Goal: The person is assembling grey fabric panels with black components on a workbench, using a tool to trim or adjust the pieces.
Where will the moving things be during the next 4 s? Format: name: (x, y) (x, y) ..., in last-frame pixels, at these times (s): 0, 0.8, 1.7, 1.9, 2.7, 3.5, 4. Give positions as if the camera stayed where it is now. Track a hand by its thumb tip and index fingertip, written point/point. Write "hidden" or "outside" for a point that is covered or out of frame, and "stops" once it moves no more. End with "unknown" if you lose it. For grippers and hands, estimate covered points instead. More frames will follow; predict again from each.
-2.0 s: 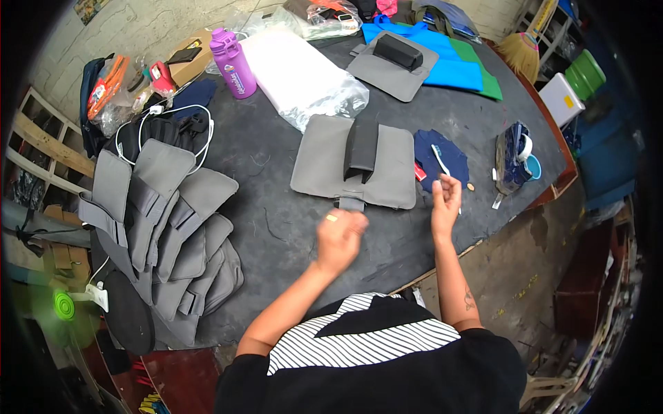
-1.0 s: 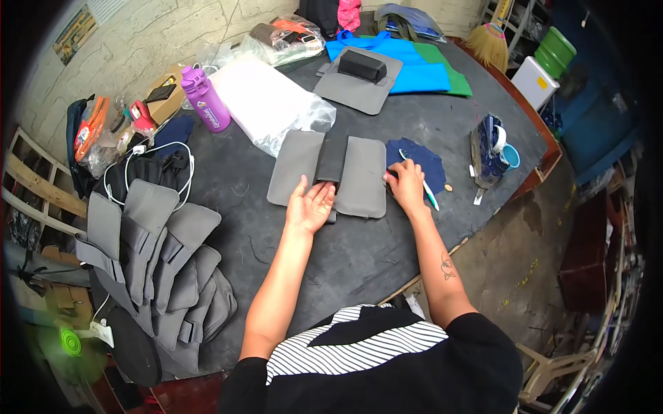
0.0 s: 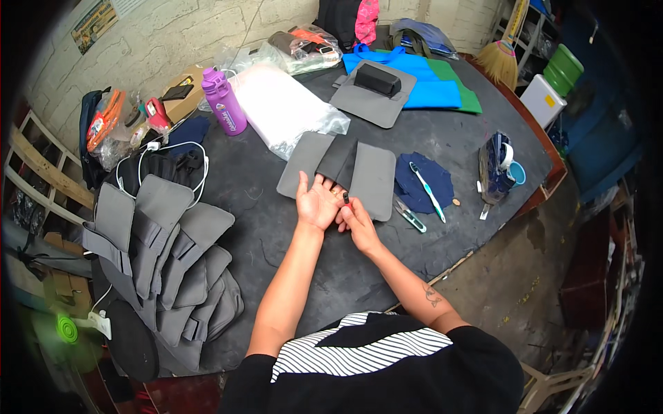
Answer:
grey fabric panel with black pouch: (337, 174) (328, 171) (328, 171) (328, 172) (326, 169) (308, 149) (325, 137)
red lighter: (346, 200) (347, 194) (339, 195) (336, 195) (345, 186) (336, 191) (339, 187)
left hand: (298, 174)/(325, 173) (305, 186)/(333, 180) (310, 188)/(332, 183) (308, 189)/(332, 184) (295, 183)/(322, 169) (267, 162)/(298, 147) (274, 161)/(318, 141)
right hand: (339, 208)/(338, 208) (335, 189)/(346, 190) (329, 194)/(343, 186) (327, 194)/(341, 186) (335, 182)/(348, 179) (321, 191)/(331, 184) (326, 186)/(336, 176)

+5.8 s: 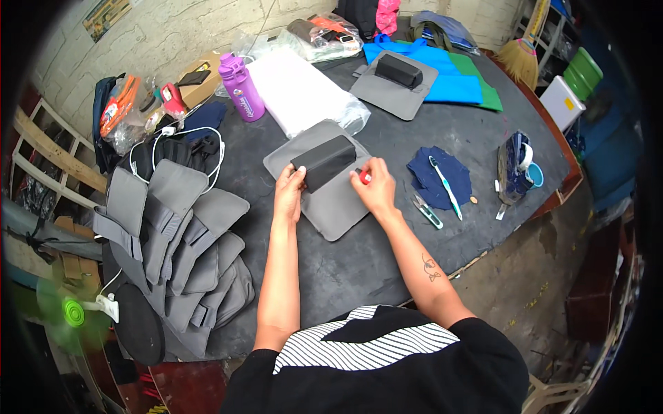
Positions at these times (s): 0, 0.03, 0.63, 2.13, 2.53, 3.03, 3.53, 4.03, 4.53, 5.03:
grey fabric panel with black pouch: (324, 176) (325, 176) (321, 177) (328, 150) (332, 152) (330, 155) (337, 161) (337, 156) (345, 156) (344, 155)
red lighter: (365, 177) (368, 175) (360, 168) (389, 170) (407, 140) (431, 181) stops
green-handled thread snips: (428, 212) (428, 212) (428, 212) (428, 212) (428, 212) (428, 212) (396, 184) (368, 198) (364, 187) (375, 177)
left hand: (302, 168)/(300, 164) (302, 168)/(300, 163) (292, 169)/(298, 165) (333, 185)/(325, 162) (313, 124)/(325, 101) (314, 121)/(314, 117) (323, 118)/(322, 119) (322, 118)/(321, 120) (327, 113)/(327, 117) (332, 128)/(338, 113)
right hand: (349, 178)/(362, 173) (353, 175)/(366, 171) (352, 169)/(363, 163) (369, 164)/(385, 141) (387, 140)/(394, 127) (413, 208)/(424, 194) (376, 189)/(402, 173) (347, 197)/(374, 179) (362, 183)/(354, 164) (371, 175)/(357, 154)

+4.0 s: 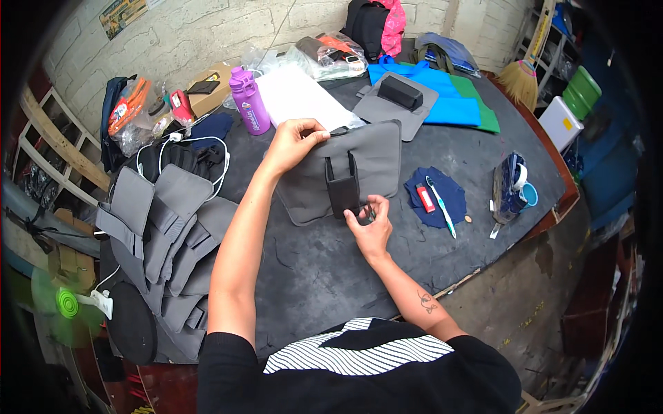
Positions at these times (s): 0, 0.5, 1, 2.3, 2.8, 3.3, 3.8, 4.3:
grey fabric panel with black pouch: (339, 172) (346, 173) (345, 171) (342, 177) (343, 178) (344, 177) (354, 203) (350, 206)
green-handled thread snips: (366, 213) (363, 201) (374, 192) (389, 138) (370, 144) (394, 135) (399, 151) (381, 159)
left hand: (326, 135)/(325, 137) (332, 130)/(331, 134) (336, 145)/(342, 131) (360, 145)/(362, 132) (362, 126)/(357, 128) (360, 136)/(357, 134) (365, 153)/(359, 152) (365, 148)/(360, 150)
right hand: (346, 212)/(373, 196) (361, 198)/(355, 181) (370, 191)/(358, 171) (378, 139)/(381, 129) (367, 150)/(378, 141) (383, 136)/(396, 120) (383, 155)/(395, 140) (380, 164)/(390, 156)

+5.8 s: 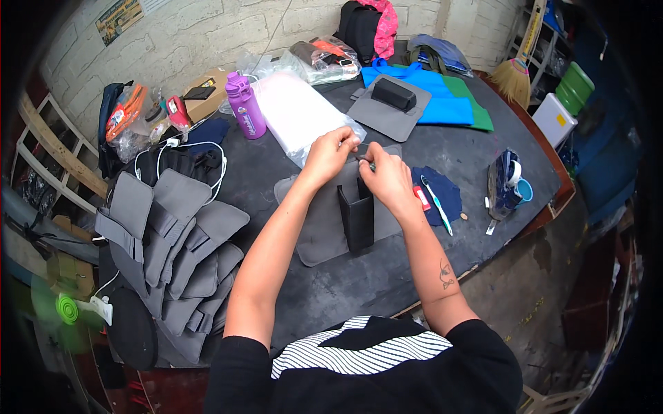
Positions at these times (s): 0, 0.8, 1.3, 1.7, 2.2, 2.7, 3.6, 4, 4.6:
grey fabric panel with black pouch: (347, 207) (357, 216) (359, 222) (360, 222) (370, 185) (362, 186) (355, 191) (353, 193) (351, 195)
green-handled thread snips: (365, 160) (375, 155) (355, 173) (365, 170) (373, 131) (346, 204) (320, 215) stops
left hand: (355, 140)/(352, 145) (340, 176)/(344, 170) (336, 167)/(336, 170) (335, 155)/(336, 162) (340, 166)/(334, 174) (321, 213)/(319, 217) (303, 207)/(299, 212) (297, 205)/(301, 213) (292, 203)/(293, 211)
right hand: (364, 162)/(373, 158) (369, 163)/(380, 147) (360, 177)/(356, 169) (363, 175)/(364, 158) (371, 148)/(369, 129) (341, 208)/(347, 198) (320, 218)/(324, 214) stops

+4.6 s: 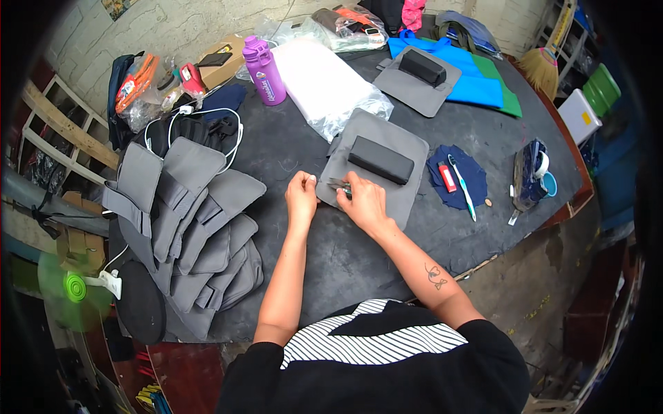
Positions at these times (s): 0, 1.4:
green-handled thread snips: (341, 186) (368, 201)
right hand: (341, 192)/(349, 187) (366, 204)/(372, 197)

